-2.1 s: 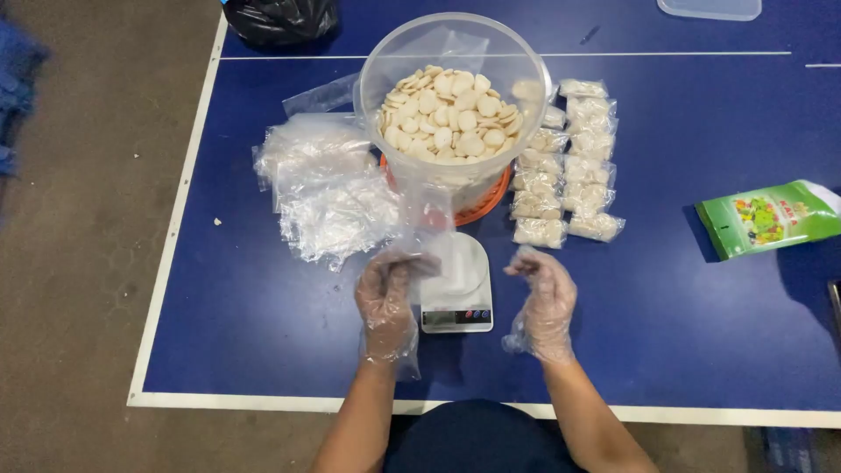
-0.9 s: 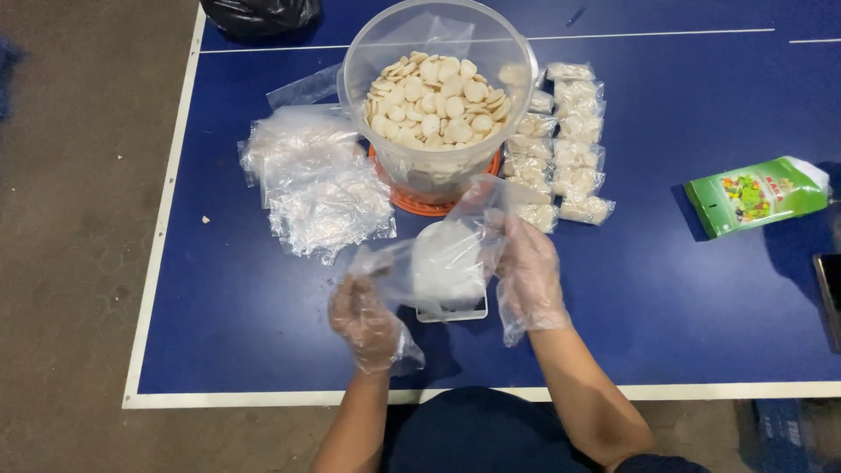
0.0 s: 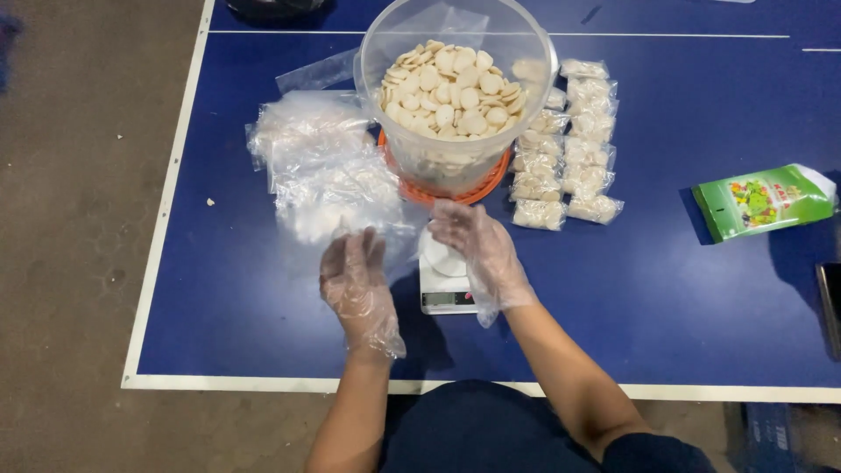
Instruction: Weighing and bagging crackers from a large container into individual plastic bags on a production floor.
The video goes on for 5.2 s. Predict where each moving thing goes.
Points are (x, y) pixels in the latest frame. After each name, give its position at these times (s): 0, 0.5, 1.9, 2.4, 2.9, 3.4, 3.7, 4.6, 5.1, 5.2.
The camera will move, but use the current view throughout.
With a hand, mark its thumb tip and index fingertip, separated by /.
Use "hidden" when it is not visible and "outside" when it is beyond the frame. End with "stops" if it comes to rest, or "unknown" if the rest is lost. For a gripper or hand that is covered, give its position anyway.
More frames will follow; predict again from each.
clear plastic bag: (352, 236) (441, 250) (511, 281) (505, 267) (488, 279) (483, 274) (481, 284) (454, 332) (472, 354) (448, 350)
left hand: (353, 238)/(343, 235) (418, 230)/(431, 236) (503, 273)/(502, 265) (491, 253)/(478, 250) (503, 264)/(482, 253) (499, 276)/(478, 277) (481, 251)/(490, 261) (467, 240)/(462, 285) (478, 265)/(473, 291) (461, 277)/(465, 291)
right hand: (481, 203)/(443, 204) (452, 243)/(461, 227) (516, 275)/(538, 222) (518, 261)/(539, 205) (501, 265)/(520, 224) (495, 269)/(539, 198) (522, 248)/(533, 200) (494, 288)/(490, 293) (513, 274)/(506, 302) (496, 283)/(484, 300)

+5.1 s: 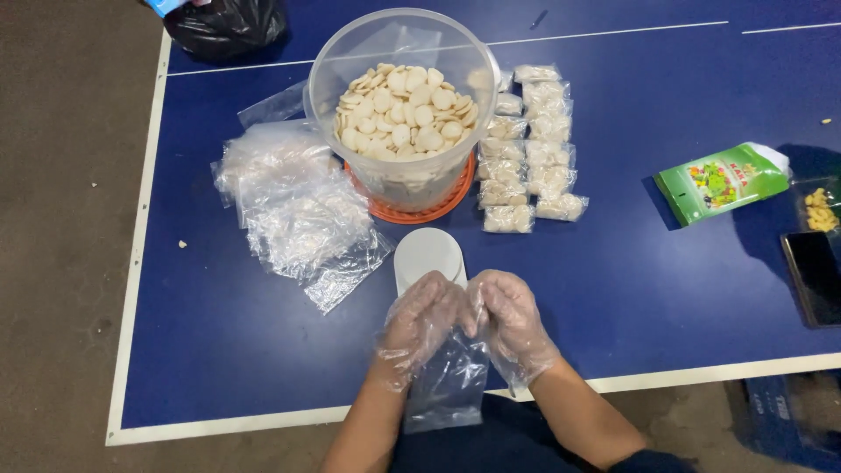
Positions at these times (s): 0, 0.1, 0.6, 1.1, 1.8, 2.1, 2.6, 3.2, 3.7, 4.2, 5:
clear plastic bag: (447, 368) (428, 366) (435, 390) (428, 328) (438, 363) (451, 368) (425, 344) (357, 273) (357, 259) (372, 256) (374, 256)
round white cracker: hidden hidden hidden hidden hidden hidden hidden hidden hidden (408, 69) (377, 209)
left hand: (445, 278)/(443, 304) (437, 290)/(443, 303) (459, 319)/(458, 337) (416, 311)/(398, 304) (453, 399)/(470, 354) (452, 404)/(482, 367) (437, 379)/(453, 339) (377, 265)/(343, 251) (377, 249)/(360, 237) (388, 252)/(366, 237) (393, 250)/(364, 235)
right hand: (476, 284)/(475, 312) (463, 294)/(455, 313) (451, 380)/(431, 381) (471, 347)/(441, 312) (453, 390)/(462, 390) (469, 385)/(450, 381) (480, 324)/(464, 313) (432, 122)/(419, 103) (425, 133)/(424, 127) (413, 71)/(419, 62) (418, 86)/(411, 78)

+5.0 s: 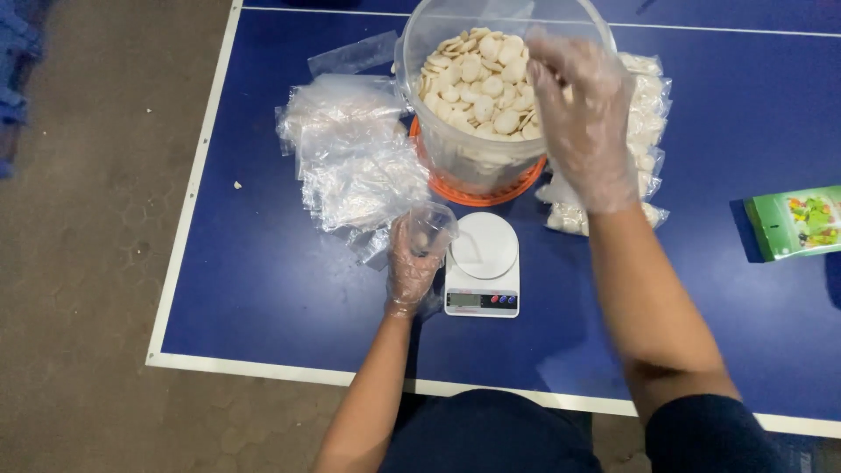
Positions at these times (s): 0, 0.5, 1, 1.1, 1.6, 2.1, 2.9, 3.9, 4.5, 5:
round white cracker: (449, 186) (420, 239) (420, 240) (421, 239) (423, 243) hidden hidden hidden hidden hidden
round white cracker: hidden hidden hidden hidden (529, 69) (438, 244) (431, 238) (424, 240) hidden hidden
right hand: (535, 58)/(530, 48) (526, 106)/(505, 76) (504, 95)/(508, 93) (504, 84)/(510, 83) (529, 68)/(537, 61) (471, 204)/(473, 194) (473, 90)/(439, 70) unknown

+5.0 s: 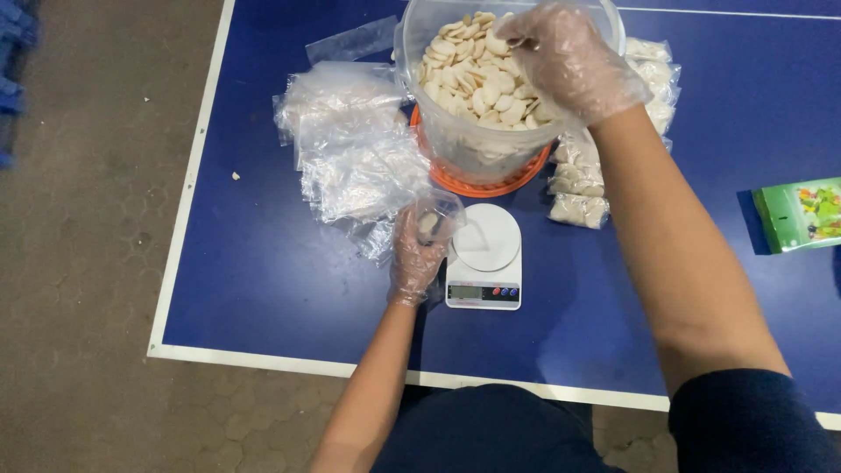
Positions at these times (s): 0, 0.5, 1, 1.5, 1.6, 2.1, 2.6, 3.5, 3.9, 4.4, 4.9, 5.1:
clear plastic bag: (438, 219) (437, 218) (437, 221) (433, 221) (429, 220) (406, 221) (408, 223) (422, 222) (428, 223) stops
round white cracker: (428, 223) (427, 222) (427, 224) (424, 225) (422, 223) (403, 221) (407, 222) (418, 223) hidden hidden hidden hidden
round white cracker: hidden hidden (472, 185) (444, 208) (444, 208) hidden hidden (440, 197) (422, 225) stops
left hand: (451, 221)/(431, 202) (449, 219)/(434, 203) (450, 222)/(428, 206) (449, 220)/(429, 205) (444, 216)/(426, 205) (418, 209)/(405, 207) (420, 210)/(406, 206) (435, 215)/(412, 208) (437, 217)/(415, 204) (442, 216)/(420, 204) (443, 216)/(423, 205) (445, 216)/(427, 206)
right hand: (509, 57)/(496, 41) (484, 69)/(491, 66) (469, 184)/(474, 184) (534, 56)/(529, 50) (525, 47)/(520, 38) (438, 216)/(444, 213) (442, 215)/(439, 213) (441, 192)/(447, 178) (519, 82)/(516, 65) (491, 114)/(487, 101) (492, 124)/(480, 109) (488, 126)/(493, 115)

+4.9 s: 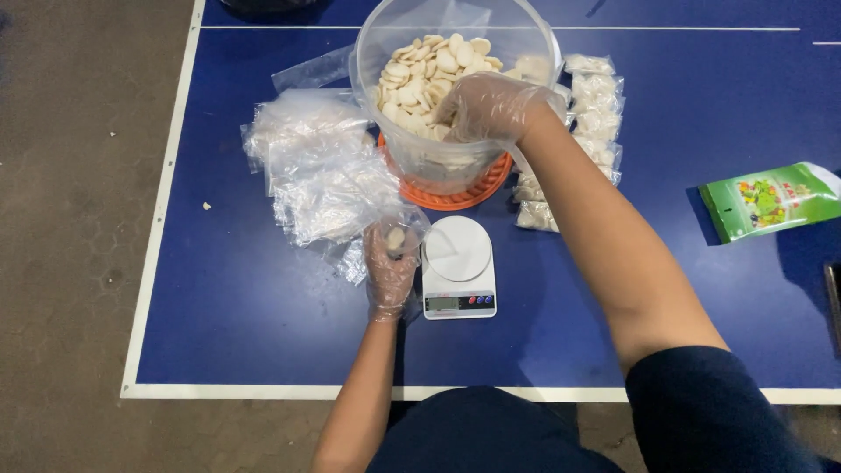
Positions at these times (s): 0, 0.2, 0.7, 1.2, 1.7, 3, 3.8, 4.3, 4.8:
round white cracker: hidden hidden hidden hidden (433, 45) (397, 240) (396, 240) (397, 238) hidden
round white cracker: hidden hidden hidden hidden hidden hidden hidden (461, 107) (401, 240)
right hand: (452, 141)/(440, 128) (449, 143)/(453, 133) (446, 147)/(460, 140) (452, 103)/(440, 95) (444, 69)/(437, 63) (427, 117)/(414, 105) (436, 118)/(417, 114) (459, 114)/(462, 112) (458, 175)/(455, 160)

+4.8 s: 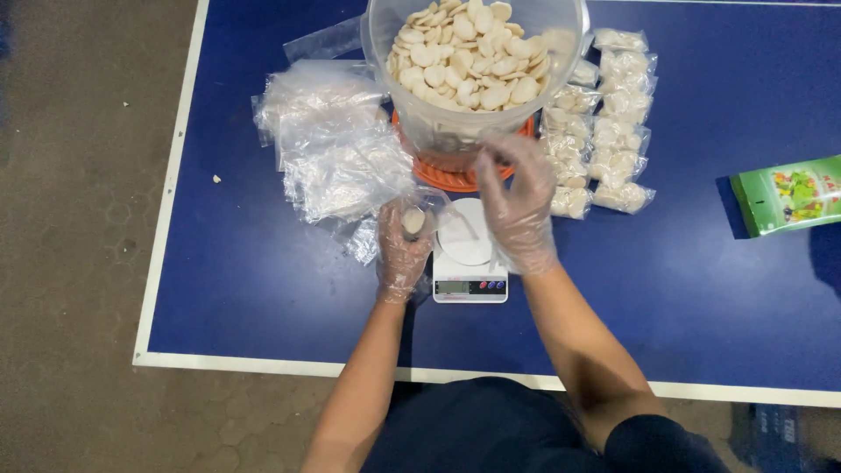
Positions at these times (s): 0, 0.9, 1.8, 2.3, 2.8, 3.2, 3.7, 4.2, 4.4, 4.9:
round white cracker: hidden hidden hidden (447, 128) (411, 212) stops
round white cracker: hidden hidden hidden hidden hidden hidden hidden (471, 107) (429, 191) (396, 233)
right hand: (476, 151)/(474, 136) (464, 68)/(464, 51) (466, 45)/(475, 48) (449, 129)/(456, 139) (441, 148)/(452, 150) (479, 81)/(465, 44) (480, 78)/(473, 80) (476, 109)/(481, 110) (437, 190)/(443, 184) (460, 205)/(457, 209)

